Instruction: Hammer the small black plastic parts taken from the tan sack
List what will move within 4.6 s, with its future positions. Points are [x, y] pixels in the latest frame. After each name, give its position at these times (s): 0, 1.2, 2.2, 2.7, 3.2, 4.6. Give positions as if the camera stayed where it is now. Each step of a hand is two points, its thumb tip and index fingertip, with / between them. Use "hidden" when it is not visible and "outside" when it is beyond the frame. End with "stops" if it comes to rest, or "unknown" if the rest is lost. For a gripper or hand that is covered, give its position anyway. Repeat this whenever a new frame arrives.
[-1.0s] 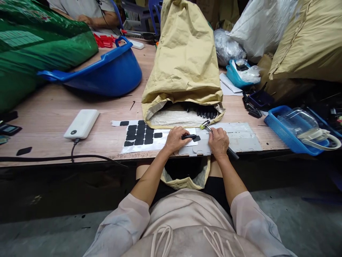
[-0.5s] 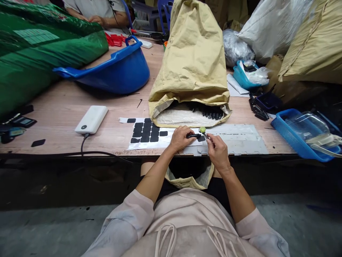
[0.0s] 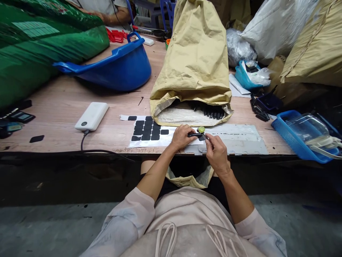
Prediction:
small hammer with yellow-green head: [207, 138] [215, 132] [214, 133] [214, 133] [214, 132] [213, 139]
small black plastic part: [194, 134] [206, 161] hidden hidden hidden hidden
left hand: [196, 137]/[195, 135] [206, 162]/[207, 160] [173, 102]/[171, 96] unknown
right hand: [207, 140]/[203, 135] [215, 133]/[214, 130] [214, 134]/[213, 131] [214, 134]/[213, 131] [214, 134]/[213, 130] [214, 141]/[210, 138]

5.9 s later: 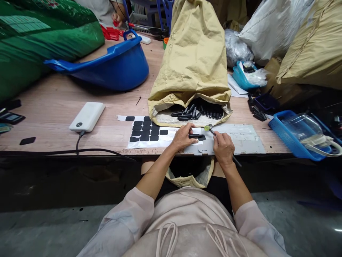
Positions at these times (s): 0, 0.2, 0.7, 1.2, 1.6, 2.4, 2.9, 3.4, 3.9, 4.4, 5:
small hammer with yellow-green head: [214, 134] [213, 136] [212, 135] [212, 136] [212, 136] [215, 135] [207, 141] [206, 139] [216, 132] stops
small black plastic part: [196, 136] [196, 136] [204, 166] hidden hidden hidden hidden hidden hidden hidden hidden
small black plastic part: [184, 118] [184, 118] [184, 118] [184, 118] [182, 120] [197, 135] [196, 136] [196, 134] [197, 136] [204, 164] hidden
left hand: [196, 140]/[195, 129] [195, 140]/[195, 130] [202, 168]/[205, 165] [195, 136]/[196, 135] [182, 123]/[181, 120] [196, 138]/[196, 135] [196, 138]/[197, 135] [196, 139]/[197, 135] [196, 140]/[196, 135] [203, 165]/[204, 161] [193, 132]/[195, 131]
right hand: [216, 137]/[214, 132] [215, 138]/[213, 134] [214, 138]/[213, 134] [213, 138]/[212, 134] [213, 138]/[212, 134] [216, 138]/[213, 132] [209, 142]/[205, 137] [207, 141]/[204, 135] [216, 135]/[215, 131] stops

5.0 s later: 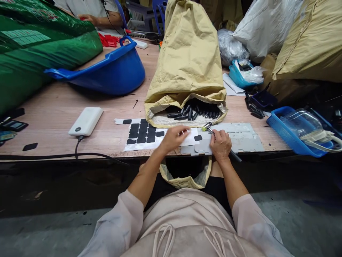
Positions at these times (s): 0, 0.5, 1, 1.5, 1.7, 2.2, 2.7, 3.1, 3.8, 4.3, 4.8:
small hammer with yellow-green head: [212, 133] [212, 133] [213, 133] [205, 139] [204, 140] [205, 137] [211, 132] stops
small black plastic part: [173, 116] [173, 114] [194, 135] [193, 135] [193, 135] [194, 135] [194, 137] [203, 156] hidden hidden hidden
small black plastic part: [181, 118] [181, 118] [181, 118] [181, 118] [181, 118] [181, 118] [181, 118] [181, 118] [181, 118] [177, 115] [193, 135]
left hand: [189, 133]/[191, 131] [173, 118]/[173, 115] [192, 137]/[193, 134] [193, 137]/[193, 135] [193, 137]/[193, 135] [193, 138]/[193, 135] [192, 141]/[192, 136] [201, 158]/[201, 156] [191, 134]/[192, 134] [177, 118]/[176, 118] [192, 137]/[192, 135]
right hand: [213, 135]/[212, 131] [213, 135]/[212, 132] [214, 135]/[212, 131] [206, 140]/[202, 135] [206, 141]/[202, 137] [205, 138]/[201, 133] [213, 134]/[211, 130] stops

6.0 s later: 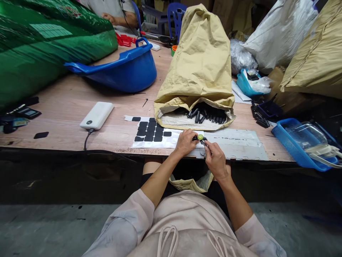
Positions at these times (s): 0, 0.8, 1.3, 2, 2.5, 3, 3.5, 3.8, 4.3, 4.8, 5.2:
small hammer with yellow-green head: [205, 145] [215, 137] [215, 137] [215, 137] [215, 137] [216, 137] [211, 142] [206, 144] [205, 143] [216, 135] [215, 136]
small black plastic part: hidden hidden hidden hidden [194, 113] [198, 138] [197, 139] [195, 138] [196, 138] [197, 138] [199, 139]
left hand: [198, 140]/[198, 138] [196, 137]/[196, 140] [196, 136]/[194, 142] [185, 172]/[187, 168] [197, 118]/[194, 118] [196, 140]/[196, 137] [195, 141]/[196, 139] stops
right hand: [207, 146]/[203, 141] [216, 139]/[216, 135] [216, 139]/[215, 136] [215, 138]/[215, 136] [215, 139]/[215, 136] [216, 139]/[216, 135] [212, 144]/[208, 138] [210, 146]/[205, 139] [205, 144]/[201, 138] [217, 137]/[215, 133] [216, 137]/[215, 133]

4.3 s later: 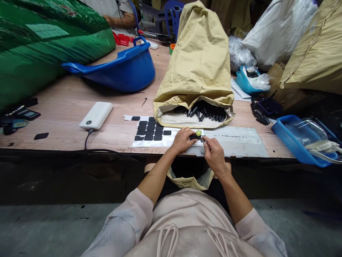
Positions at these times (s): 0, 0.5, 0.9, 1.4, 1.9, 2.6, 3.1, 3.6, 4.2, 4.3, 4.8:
small hammer with yellow-green head: [204, 141] [215, 133] [215, 134] [214, 134] [214, 134] [215, 134] [216, 134] [208, 141] [216, 132] [216, 135] [215, 135]
small black plastic part: hidden hidden hidden hidden [201, 117] [197, 137] stops
left hand: [196, 140]/[195, 138] [194, 140]/[195, 136] [195, 140]/[196, 138] [185, 171]/[187, 168] [202, 120]/[200, 120] [194, 140]/[192, 138] [195, 140]/[194, 137] stops
right hand: [205, 142]/[201, 136] [216, 135]/[215, 131] [215, 135]/[214, 131] [215, 136]/[214, 131] [214, 136]/[213, 132] [215, 135]/[213, 132] [217, 136]/[213, 131] [209, 142]/[204, 137] [218, 134]/[215, 130] [218, 135]/[215, 131] [215, 137]/[214, 132]

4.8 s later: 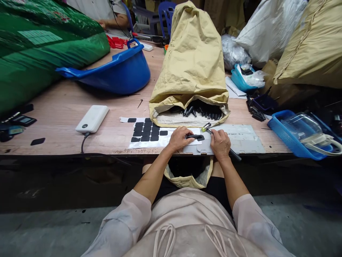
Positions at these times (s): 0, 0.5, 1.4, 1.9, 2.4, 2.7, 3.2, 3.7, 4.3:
small hammer with yellow-green head: [212, 133] [212, 134] [212, 134] [211, 133] [209, 138] [207, 138] [209, 132] stops
small black plastic part: [194, 136] [192, 169] hidden hidden hidden hidden hidden hidden hidden
small black plastic part: hidden hidden [191, 112] [192, 136] [193, 135] [194, 135] [193, 136] [192, 137] hidden
left hand: [193, 138]/[192, 136] [189, 171]/[191, 169] [190, 116]/[189, 114] [192, 138]/[192, 136] [192, 138]/[193, 135] [192, 138]/[193, 136] [192, 139]/[193, 135] [194, 141]/[193, 137] [185, 172]/[187, 169]
right hand: [213, 135]/[211, 130] [212, 135]/[211, 130] [212, 136]/[211, 131] [213, 135]/[211, 131] [209, 140]/[205, 135] [207, 140]/[203, 135] [210, 133]/[207, 128] [212, 132]/[210, 128] [212, 133]/[210, 129]

